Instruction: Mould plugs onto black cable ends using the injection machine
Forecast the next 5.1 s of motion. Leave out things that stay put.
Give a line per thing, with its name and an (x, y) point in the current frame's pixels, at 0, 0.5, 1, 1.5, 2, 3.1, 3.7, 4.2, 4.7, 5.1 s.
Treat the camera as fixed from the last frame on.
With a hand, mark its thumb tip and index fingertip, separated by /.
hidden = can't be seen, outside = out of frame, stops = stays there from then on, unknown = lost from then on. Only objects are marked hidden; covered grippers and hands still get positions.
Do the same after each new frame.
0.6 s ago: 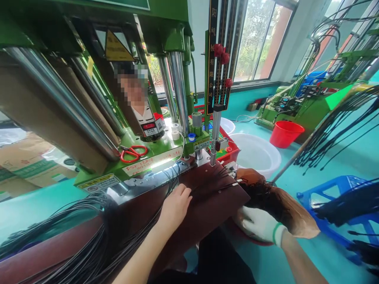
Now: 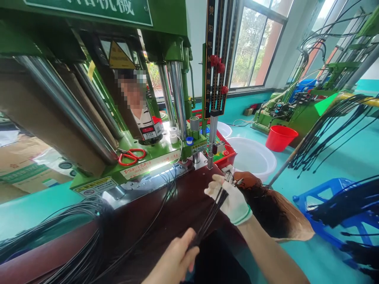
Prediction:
bunch of black cables with bare metal connectors: (208, 219) (211, 234) (214, 240) (183, 218) (170, 225) (197, 222) (195, 220) (191, 222) stops
metal connector jig bar: (184, 171) (184, 171) (184, 171) (184, 171) (187, 181) (199, 182) (197, 183) (196, 185) stops
left hand: (195, 246)/(195, 251) (217, 224)/(220, 233) (218, 217)/(222, 226) (188, 202)/(191, 209) (173, 206)/(177, 211) (208, 205)/(203, 212) (205, 200)/(202, 209) (196, 200)/(197, 206) (199, 197)/(193, 204) (198, 198)/(192, 205)
right hand: (222, 183)/(214, 180) (212, 203)/(199, 191) (201, 214)/(188, 205) (186, 185)/(177, 183) (192, 183)/(190, 181) (210, 196)/(204, 192) (210, 194)/(204, 189) (207, 197)/(203, 190) (208, 197)/(204, 190) (206, 199)/(202, 191)

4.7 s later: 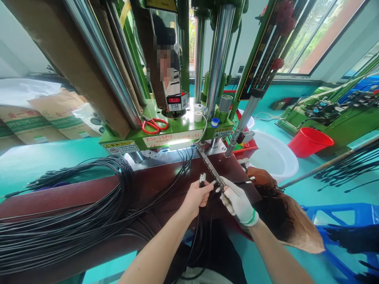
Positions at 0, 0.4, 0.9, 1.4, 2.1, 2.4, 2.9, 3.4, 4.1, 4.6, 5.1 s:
bunch of black cables with bare metal connectors: (203, 201) (200, 202) (193, 204) (196, 205) (193, 210) (195, 210) (196, 213) (198, 212) (209, 212) (213, 210) (209, 206)
metal connector jig bar: (213, 170) (211, 172) (211, 171) (209, 176) (208, 178) (209, 178) (208, 180) (206, 180) (211, 185) (212, 187) (214, 183)
left hand: (216, 184)/(207, 188) (214, 184)/(206, 188) (196, 175)/(196, 181) (207, 180)/(204, 189) (195, 179)/(193, 187) (199, 181)/(197, 188) (196, 180)/(197, 188) (194, 180)/(191, 192) (194, 179)/(199, 189) unknown
right hand: (225, 185)/(219, 177) (222, 187)/(217, 178) (223, 185)/(218, 177) (221, 188)/(215, 180) (221, 189)/(215, 181) (221, 189)/(215, 181) (222, 190)/(216, 181) (222, 191)/(216, 183) (231, 200)/(221, 189) (233, 202)/(222, 190) (232, 196)/(223, 186)

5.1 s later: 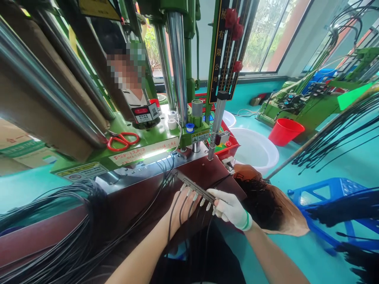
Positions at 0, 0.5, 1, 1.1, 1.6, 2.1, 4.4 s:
bunch of black cables with bare metal connectors: (191, 217) (190, 209) (177, 198) (174, 198) (169, 196) stops
bunch of black cables with moulded plugs: (159, 189) (159, 189) (159, 189) (159, 189) (159, 189) (159, 189) (154, 172)
metal connector jig bar: (198, 189) (200, 175) (183, 168) (180, 169) (174, 173) stops
left hand: (195, 199)/(202, 191) (172, 211)/(178, 205) (148, 199)/(153, 196) (149, 192)/(152, 188) (155, 168)/(158, 174) (155, 173)/(159, 177) (157, 174)/(161, 176)
right hand: (215, 201)/(206, 191) (214, 185)/(210, 183) (193, 170)/(190, 170) (190, 171)/(185, 170) (184, 168)/(177, 167) (188, 163)/(184, 163) (156, 149)/(154, 149)

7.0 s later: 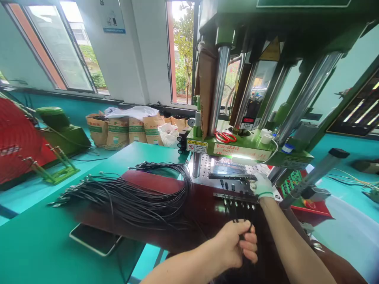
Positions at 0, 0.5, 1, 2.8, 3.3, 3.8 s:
bunch of black cables with bare metal connectors: (238, 216) (238, 216) (238, 216) (232, 191) stops
bunch of black cables with moulded plugs: (240, 230) (153, 160) (152, 165) hidden hidden hidden
left hand: (253, 228)/(252, 235) (142, 143)/(147, 150) (158, 158)/(155, 162) (236, 174)/(237, 177) (230, 171)/(229, 174) (219, 169)/(219, 166)

